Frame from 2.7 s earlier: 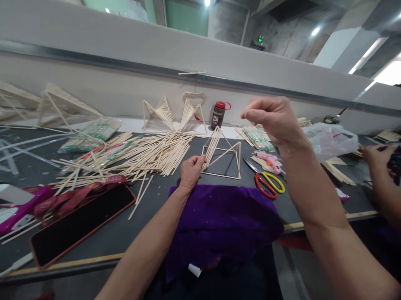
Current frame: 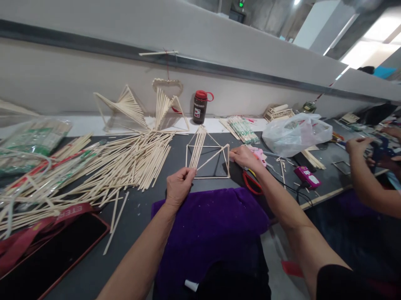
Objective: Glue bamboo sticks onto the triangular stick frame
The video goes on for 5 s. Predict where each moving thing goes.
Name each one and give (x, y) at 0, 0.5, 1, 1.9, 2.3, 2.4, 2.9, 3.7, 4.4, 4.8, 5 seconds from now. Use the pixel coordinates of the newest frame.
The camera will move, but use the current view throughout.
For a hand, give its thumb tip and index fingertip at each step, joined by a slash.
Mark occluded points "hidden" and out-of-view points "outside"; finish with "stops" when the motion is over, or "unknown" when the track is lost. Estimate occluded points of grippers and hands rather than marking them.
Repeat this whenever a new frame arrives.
left hand: (194, 170)/(194, 177) (183, 161)/(181, 161) (193, 158)/(190, 168) (189, 164)/(189, 160) (192, 167)/(195, 164) (193, 166)/(196, 164) (182, 180)/(183, 184) (166, 145)/(165, 144) (156, 140)/(154, 141) unknown
right hand: (230, 153)/(234, 161) (236, 169)/(231, 170) (227, 166)/(226, 167) (231, 156)/(230, 155) (193, 207)/(190, 209) (191, 211)/(191, 213) (187, 211)/(189, 212) (174, 213)/(175, 210) stops

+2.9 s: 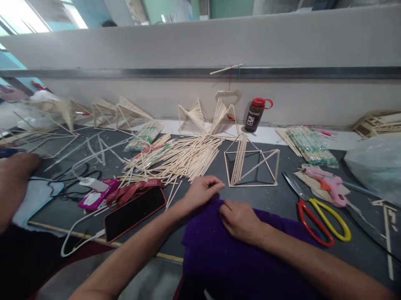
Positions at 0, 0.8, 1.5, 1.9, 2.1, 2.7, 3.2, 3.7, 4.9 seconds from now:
left hand: (223, 182)/(223, 186) (216, 145)/(215, 144) (209, 140)/(207, 141) unknown
right hand: (221, 214)/(223, 215) (210, 210)/(211, 207) (211, 209)/(213, 208) stops

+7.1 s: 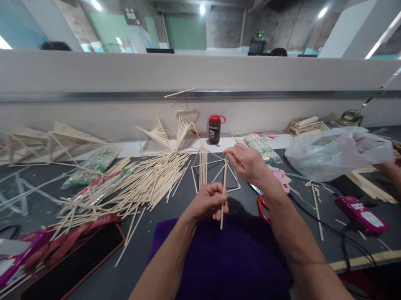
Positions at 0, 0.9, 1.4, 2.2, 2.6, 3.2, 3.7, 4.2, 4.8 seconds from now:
single bamboo stick: (224, 191) (224, 192) (238, 168) (219, 162) (213, 167) (213, 167) (212, 166) (210, 166) (208, 166)
left hand: (229, 197)/(225, 198) (227, 195)/(230, 197) (229, 194)/(229, 198) (207, 184)/(207, 181) (209, 187)/(210, 185) (210, 191)/(211, 183) stops
right hand: (229, 154)/(223, 156) (228, 154)/(227, 157) (251, 133)/(251, 137) (227, 134)/(229, 135) (217, 140)/(219, 140) (213, 142)/(216, 142) (211, 143)/(214, 143) (210, 146)/(211, 145) (207, 147)/(209, 146)

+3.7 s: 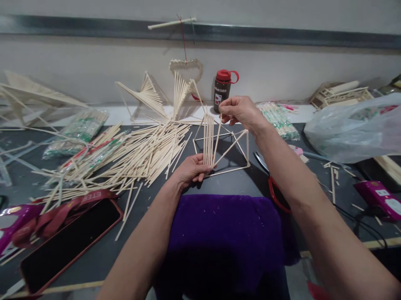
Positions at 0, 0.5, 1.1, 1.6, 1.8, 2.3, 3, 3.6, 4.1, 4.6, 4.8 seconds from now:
right hand: (217, 109)/(220, 110) (216, 114)/(216, 113) (211, 115)/(214, 114) (211, 118)/(214, 114) (211, 118)/(213, 114) (211, 118)/(214, 114) (213, 120)/(213, 114) stops

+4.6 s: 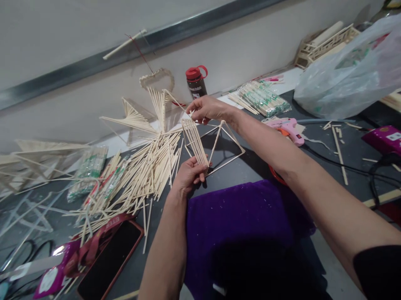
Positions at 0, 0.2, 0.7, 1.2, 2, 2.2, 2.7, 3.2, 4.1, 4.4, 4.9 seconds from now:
single bamboo stick: (199, 140) (200, 139) (199, 139) (203, 128) (186, 183) (187, 158) (205, 161) (265, 171) (147, 111) (110, 118) (141, 116)
scissors with red and yellow handles: (276, 173) (276, 173) (276, 173) (276, 173) (276, 173) (276, 173) (276, 173) (276, 158) hidden (186, 123) (198, 135)
left hand: (209, 166)/(208, 158) (209, 166)/(208, 159) (209, 166)/(208, 159) (205, 163)/(207, 159) (194, 170)/(184, 159) (192, 166)/(189, 161) (207, 162)/(203, 159) (271, 175)/(266, 174) (149, 114)/(148, 116) (115, 118)/(114, 120) (147, 120)/(146, 121)
right hand: (190, 121)/(189, 115) (192, 121)/(189, 115) (193, 121)/(188, 115) (203, 93)/(197, 84) (187, 163)/(169, 139) (190, 160)/(175, 137) (210, 156)/(198, 138) (292, 162)/(289, 156) (232, 112)/(234, 31) (189, 171)/(172, 106) (198, 167)/(182, 119)

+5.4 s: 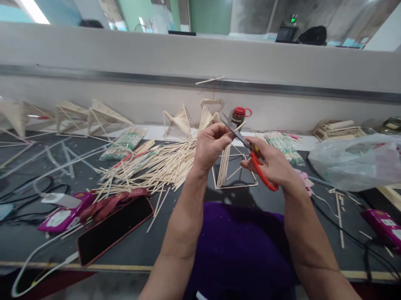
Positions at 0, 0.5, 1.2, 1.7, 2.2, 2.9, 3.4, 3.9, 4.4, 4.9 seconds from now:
single bamboo stick: (229, 138) (229, 144) (229, 146) (235, 137) (236, 138) (231, 142) (237, 136) stops
scissors with red and yellow handles: (252, 152) (245, 150) (244, 149) (253, 153) (251, 152) (248, 149) (254, 150) (258, 150) (257, 151) (252, 151)
left hand: (236, 136)/(234, 137) (238, 134)/(236, 134) (237, 137)/(233, 135) (241, 136)/(237, 139) (242, 135)/(238, 140) (242, 137)/(237, 136) (244, 135)/(241, 141) unknown
right hand: (242, 163)/(242, 140) (238, 159)/(239, 137) (248, 157)/(242, 140) (244, 161)/(247, 139) (247, 161)/(246, 139) (251, 155)/(245, 139) (248, 160)/(250, 138) (251, 161)/(253, 138) (257, 158)/(248, 141) (253, 157)/(246, 142)

